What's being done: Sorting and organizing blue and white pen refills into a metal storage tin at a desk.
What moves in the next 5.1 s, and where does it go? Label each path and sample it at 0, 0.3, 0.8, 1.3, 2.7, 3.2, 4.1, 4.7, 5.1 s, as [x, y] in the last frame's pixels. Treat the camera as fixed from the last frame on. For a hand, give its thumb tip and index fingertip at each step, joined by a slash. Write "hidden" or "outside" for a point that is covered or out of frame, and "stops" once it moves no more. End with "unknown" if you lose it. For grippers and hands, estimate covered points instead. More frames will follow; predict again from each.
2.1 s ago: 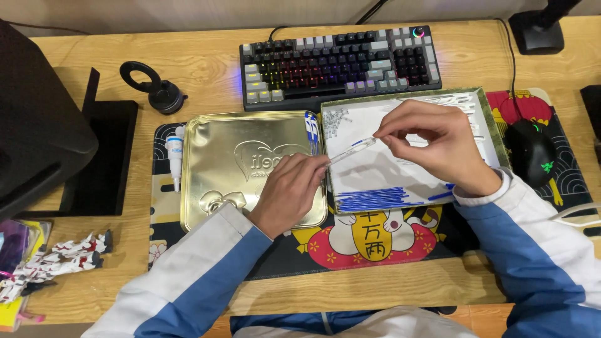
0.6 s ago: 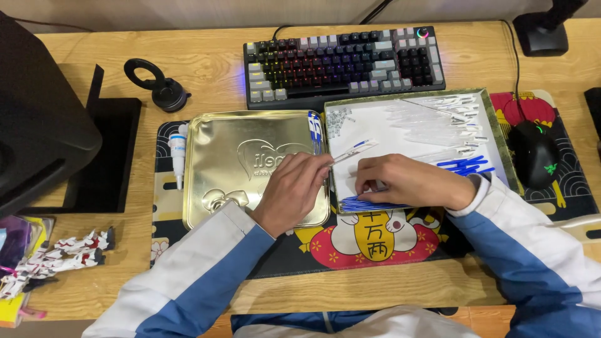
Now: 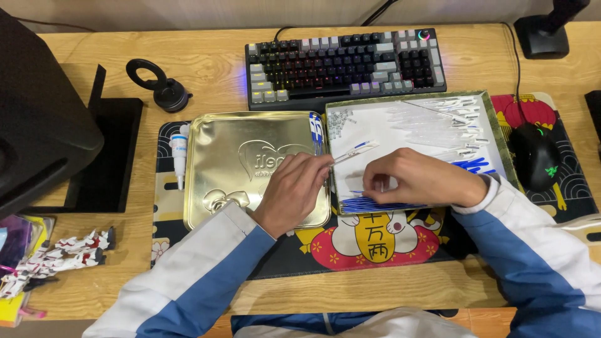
thin blue ink refill: [383, 194] [405, 187] [441, 113] [417, 130] [339, 155] [339, 154] [339, 155] [342, 160] [338, 160]
blue pen plunger: hidden hidden hidden hidden hidden hidden [485, 182] [372, 155] [366, 147]
right hand: [368, 196]/[369, 193] [388, 182]/[378, 185] [408, 127]/[393, 143] [387, 144]/[370, 150] [475, 194]/[470, 191] [494, 195]/[477, 186] [483, 190]/[480, 185] [373, 171]/[370, 174] [369, 166]/[348, 131]

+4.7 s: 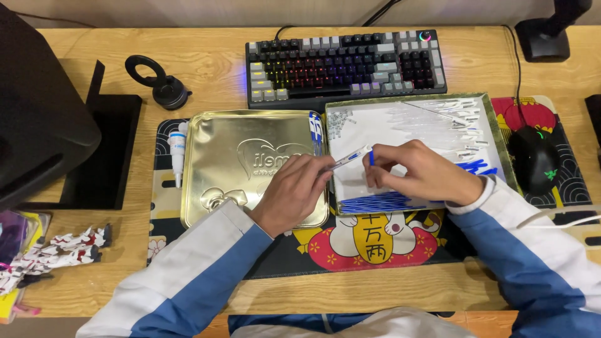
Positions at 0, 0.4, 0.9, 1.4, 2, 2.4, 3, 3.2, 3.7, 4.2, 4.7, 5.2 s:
clear pen barrel with white clip: [345, 161] [340, 160] [339, 157] [338, 156] [337, 153] [338, 155] [345, 163] [349, 169] [349, 168] [349, 167] [288, 128] [304, 147]
blue pen plunger: [371, 158] [365, 149] [369, 149] [377, 144] [387, 139] [385, 143] [393, 156] [381, 164] [380, 164] [377, 164] [291, 105] [307, 126]
left hand: [329, 175]/[335, 162] [326, 174]/[332, 160] [322, 172]/[328, 159] [318, 168]/[325, 158] [317, 166]/[322, 156] [314, 165]/[322, 155] [317, 173]/[332, 162] [322, 177]/[337, 167] [322, 179]/[338, 163] [326, 178]/[341, 163] [290, 147]/[284, 128] [306, 168]/[298, 142]
right hand: [372, 173]/[369, 177] [368, 169]/[347, 133] [367, 155]/[357, 130] [375, 147]/[369, 129] [375, 140]/[368, 137] [370, 147]/[364, 146] [379, 158]/[353, 160] [389, 147]/[347, 161] [393, 161]/[341, 166] [356, 173]/[345, 165] [380, 131]/[360, 112] [386, 150]/[368, 148]

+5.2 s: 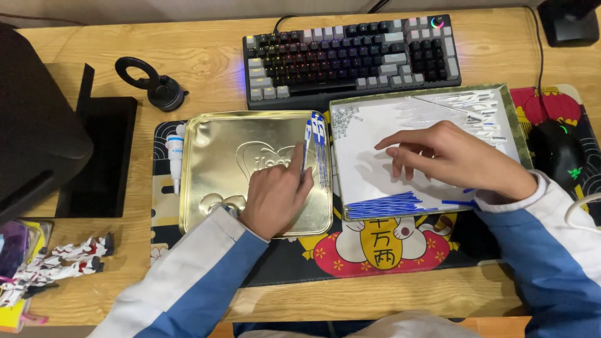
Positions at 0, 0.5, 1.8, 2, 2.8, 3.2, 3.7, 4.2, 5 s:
clear pen barrel with white clip: hidden [448, 162] [450, 167] [448, 167] [443, 171] [440, 174] [388, 164] [356, 165] [361, 167]
left hand: [309, 172]/[300, 144] [314, 171]/[313, 143] [315, 171]/[312, 143] [315, 171]/[314, 144] [316, 170]/[312, 142] [316, 170]/[314, 140] [316, 172]/[326, 148] [322, 176]/[337, 159] [323, 175]/[335, 163]
right hand: [394, 155]/[375, 152] [443, 142]/[441, 132] [451, 160]/[447, 160] [452, 162]/[442, 157] [447, 178]/[440, 175] [441, 181]/[447, 177] [386, 180]/[380, 165] [354, 159]/[341, 159] [360, 159]/[339, 139]

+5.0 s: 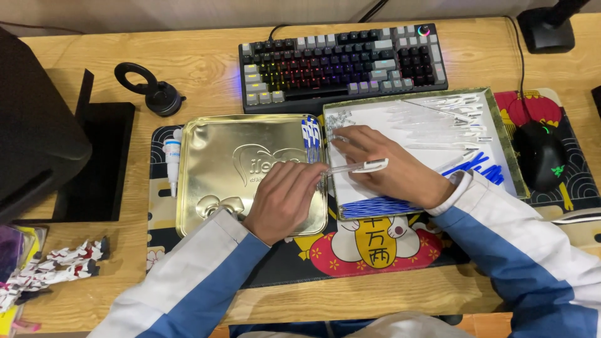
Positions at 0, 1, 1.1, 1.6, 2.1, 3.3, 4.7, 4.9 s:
clear pen barrel with white clip: [353, 168] [355, 164] [355, 164] [345, 153] [341, 147] [338, 152] stops
thin blue ink refill: hidden hidden hidden hidden hidden [374, 200] [418, 115] [381, 138]
left hand: [317, 177]/[328, 166] [316, 175]/[329, 163] [316, 175]/[329, 163] [307, 168]/[320, 155] [304, 166]/[316, 152] [311, 169]/[318, 157] stops
right hand: [353, 162]/[331, 143] [351, 162]/[348, 164] [350, 162]/[348, 163] [370, 141]/[369, 138] [375, 134]/[368, 131] [364, 213]/[369, 209] [394, 129]/[379, 136] [373, 165]/[355, 122]

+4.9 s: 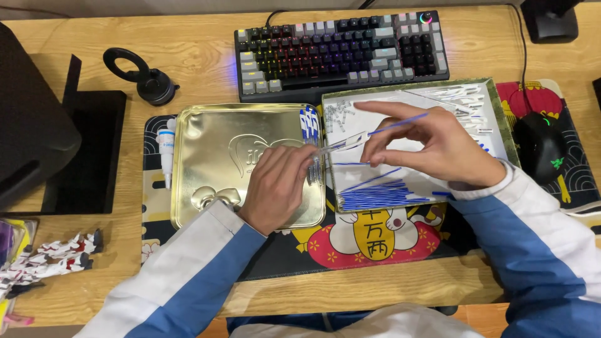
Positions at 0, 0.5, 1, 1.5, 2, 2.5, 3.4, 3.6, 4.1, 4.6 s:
thin blue ink refill: [383, 129] [332, 148] stops
blue pen plunger: hidden hidden [462, 174] [465, 171] [435, 149] [398, 122] [398, 107] [397, 110] [394, 121] [394, 110]
right hand: [374, 156]/[356, 112] [429, 167]/[417, 161] [469, 182]/[455, 172] [467, 179]/[465, 176] [442, 162]/[416, 143] [389, 130]/[382, 120] [406, 108]/[388, 105] [393, 119]/[388, 111] [388, 130]/[384, 121] [410, 106]/[387, 108]

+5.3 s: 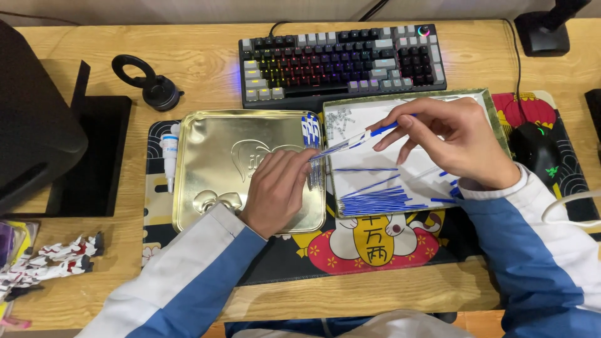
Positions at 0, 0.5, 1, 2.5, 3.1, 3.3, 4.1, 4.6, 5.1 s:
clear pen barrel with white clip: [342, 146] [342, 155] [344, 164] [344, 171] [295, 142] [293, 147] [301, 148] stops
thin blue ink refill: [335, 148] [336, 157] [338, 164] [338, 172] hidden hidden hidden hidden hidden
blue pen plunger: [387, 127] [373, 149] [373, 159] [373, 167] [297, 119] [295, 125] [297, 126] [300, 124] [301, 123]
left hand: [306, 165]/[317, 152] [306, 167]/[319, 156] [305, 173]/[328, 158] [325, 180]/[335, 155] [296, 163]/[289, 138] [295, 165]/[288, 142] [299, 164]/[302, 144] [300, 165]/[301, 142] [309, 170]/[311, 142]
right hand: [397, 120]/[385, 127] [374, 151]/[350, 150] [377, 158]/[347, 159] [346, 181]/[333, 170] [374, 131]/[362, 107] [379, 136]/[370, 120] [391, 127]/[394, 121] stops

